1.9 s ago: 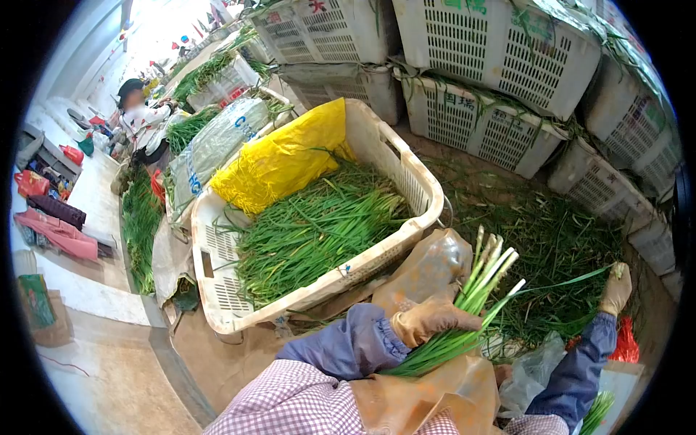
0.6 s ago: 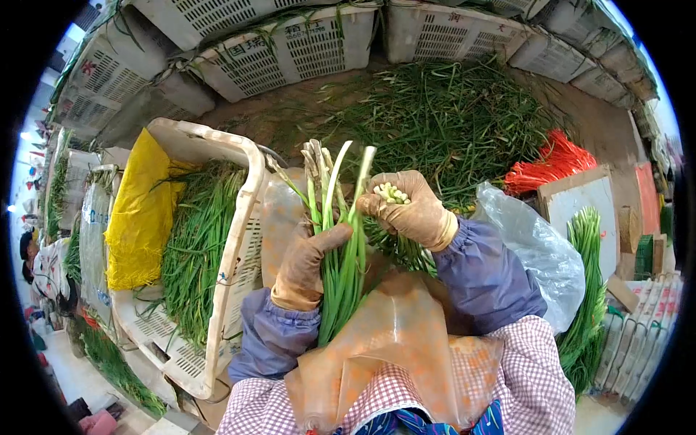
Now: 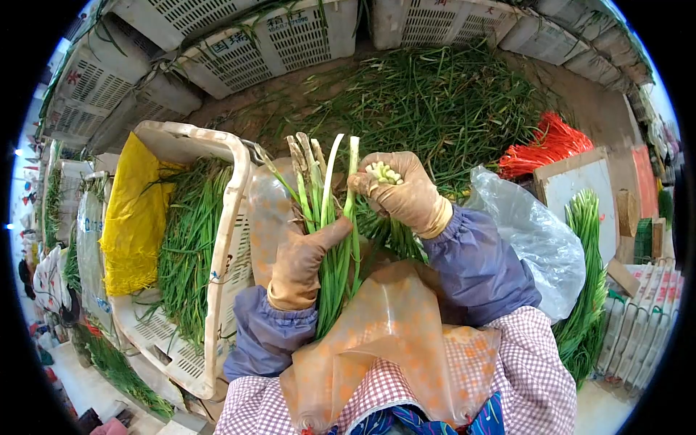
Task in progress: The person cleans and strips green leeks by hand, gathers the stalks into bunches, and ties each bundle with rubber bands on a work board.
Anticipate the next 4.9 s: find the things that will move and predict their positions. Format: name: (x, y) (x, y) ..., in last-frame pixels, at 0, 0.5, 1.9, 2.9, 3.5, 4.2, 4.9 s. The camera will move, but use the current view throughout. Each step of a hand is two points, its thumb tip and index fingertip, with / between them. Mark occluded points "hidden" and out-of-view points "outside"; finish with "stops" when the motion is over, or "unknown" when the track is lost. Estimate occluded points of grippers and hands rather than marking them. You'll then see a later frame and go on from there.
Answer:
bunch of unpeeled leeks: (332, 237) (332, 239) (308, 256) (319, 266) (308, 246) (326, 239) (333, 238)
bunch of cleaned leeks: (389, 215) (390, 226) (449, 216) (409, 220) (415, 201) (393, 219) (422, 221)
left hand: (347, 225)/(342, 211) (351, 218)/(346, 203) (328, 238)/(317, 210) (337, 245)/(334, 223) (316, 214)/(335, 210) (345, 222)/(340, 209) (336, 214)/(338, 201)
right hand: (353, 182)/(358, 191) (346, 201)/(356, 207) (472, 143)/(469, 131) (412, 160)/(413, 161) (440, 113)/(432, 117) (351, 179)/(349, 176) (392, 176)/(389, 172)

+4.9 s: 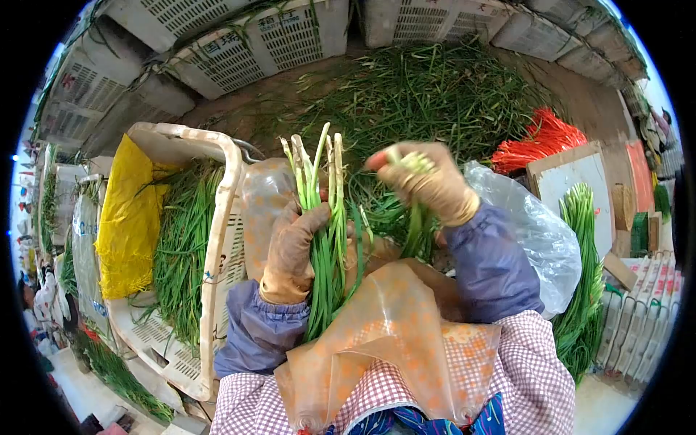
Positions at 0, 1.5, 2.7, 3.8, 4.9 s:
bunch of unpeeled leeks: (324, 234) (325, 220) (324, 231) (332, 216) (338, 220)
bunch of cleaned leeks: (413, 215) (411, 220) (420, 199) (417, 185) (401, 206)
left hand: (326, 210)/(329, 197) (347, 198)/(335, 189) (340, 215)/(333, 206) (327, 186)/(338, 179) (345, 189)/(343, 181)
right hand: (382, 170)/(379, 167) (373, 190)/(372, 191) (434, 125)/(432, 116) (441, 114)/(432, 110) (359, 177)/(354, 167)

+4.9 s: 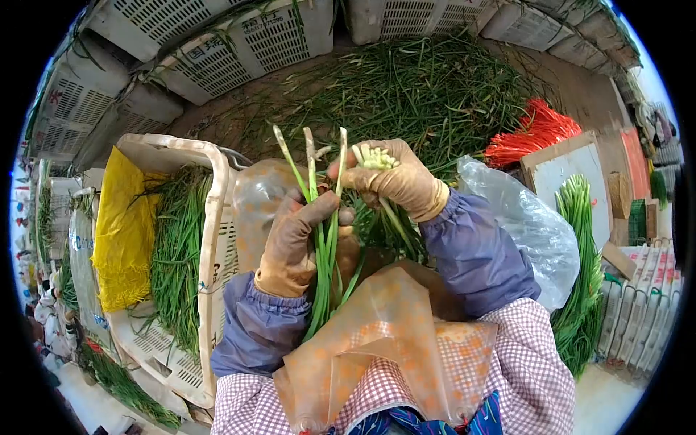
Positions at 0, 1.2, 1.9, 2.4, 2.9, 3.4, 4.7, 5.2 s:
bunch of unpeeled leeks: (325, 228) (316, 239) (312, 236) (295, 229) (331, 233) (325, 240) (328, 245) (321, 243)
bunch of cleaned leeks: (389, 212) (381, 230) (381, 232) (425, 200) (392, 223) (411, 204) (393, 229) (408, 217)
left hand: (331, 197)/(329, 188) (322, 212)/(309, 199) (328, 212)/(318, 194) (303, 198)/(294, 187) (345, 214)/(351, 201) (345, 222)/(330, 214) (331, 223)/(327, 207) (327, 227)/(321, 216)
right hand: (344, 184)/(339, 173) (334, 210)/(340, 209) (342, 217)/(345, 213) (476, 116)/(471, 118) (348, 210)/(341, 203) (411, 127)/(414, 128) (350, 198)/(350, 195) (406, 157)/(406, 158)

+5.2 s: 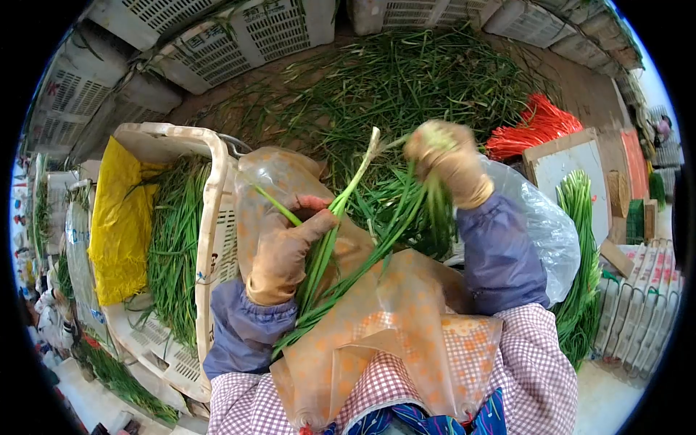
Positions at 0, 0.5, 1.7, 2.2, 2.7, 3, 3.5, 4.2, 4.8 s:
bunch of unpeeled leeks: (324, 231) (340, 226) (333, 222) (287, 163) hidden hidden hidden hidden hidden
bunch of cleaned leeks: (413, 204) (402, 220) (407, 197) (437, 182) (503, 163) (526, 155) (564, 205) (544, 183) (532, 219)
left hand: (331, 214)/(324, 203) (341, 207)/(352, 204) (351, 212)/(340, 206) (300, 146)/(320, 155) (417, 115)/(411, 48) (369, 224)/(379, 205) (412, 70)/(415, 44) (350, 160)/(345, 156) (551, 240)/(562, 180)
right hand: (412, 144)/(412, 145) (356, 202)/(346, 190) (377, 145)/(367, 145) (497, 88)/(498, 88) (606, 117)/(596, 113) (649, 159)/(640, 148) (656, 206)/(643, 196) (640, 185)/(631, 182) (567, 175)/(564, 148)

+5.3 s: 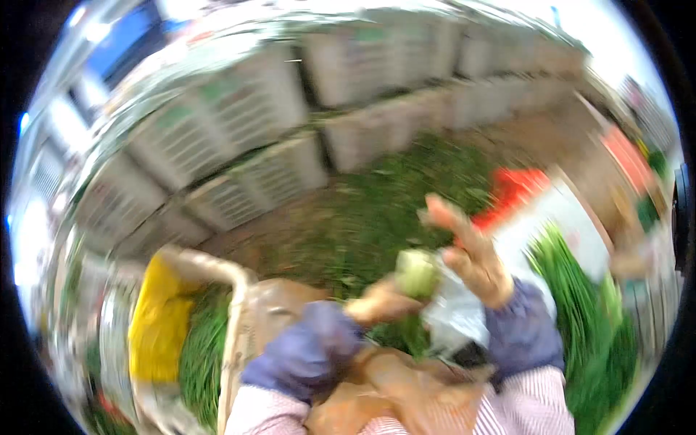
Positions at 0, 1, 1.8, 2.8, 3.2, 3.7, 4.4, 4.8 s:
bunch of cleaned leeks: (411, 299) (626, 319) (578, 274) (583, 280) (587, 280) (579, 276) (560, 266) (560, 266)
red plastic tie strip: hidden (578, 239) (578, 239) (548, 270) (545, 281) (555, 278) (517, 289) (518, 277)
left hand: (421, 300)/(426, 284) (511, 384)/(513, 370) (546, 272)/(536, 273) (548, 263)/(576, 255) (550, 263)/(575, 255) (553, 271)/(565, 269) (531, 275)/(540, 271) (528, 276)/(528, 275)
right hand: (437, 267)/(438, 211) (662, 265)/(653, 251) (555, 290)/(579, 252) (541, 286)/(547, 272) (552, 286)/(550, 283) (585, 242)/(584, 244) (553, 246)/(556, 250) (550, 246)/(553, 248)

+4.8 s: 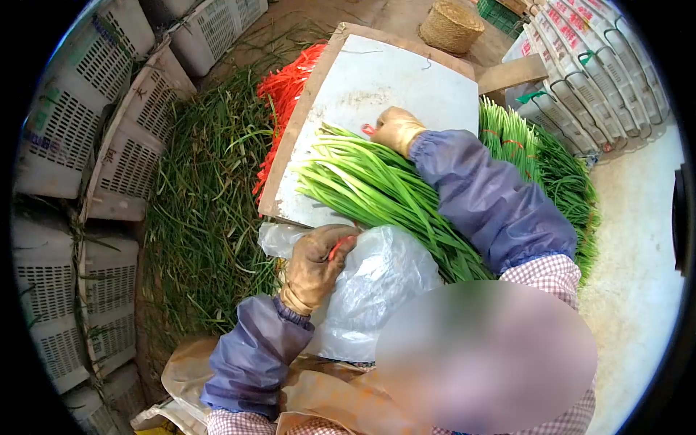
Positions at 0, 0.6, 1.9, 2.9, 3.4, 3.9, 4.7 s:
bunch of cleaned leeks: (391, 196) (391, 196) (391, 196) (391, 196) (397, 182) (351, 192) hidden
red plastic tie strip: (339, 246) (356, 228) (348, 232) (411, 134) (411, 134) hidden hidden
left hand: (350, 242)/(352, 235) (351, 246)/(349, 240) (337, 248)/(335, 245) (357, 127)/(363, 113) (328, 174)/(338, 167) (285, 250)/(286, 227) outside
right hand: (376, 139)/(384, 133) (398, 133)/(395, 126) (385, 150)/(384, 142) (410, 222)/(397, 207) (400, 193)/(399, 185) (383, 165)/(381, 160) (166, 405)/(160, 399)

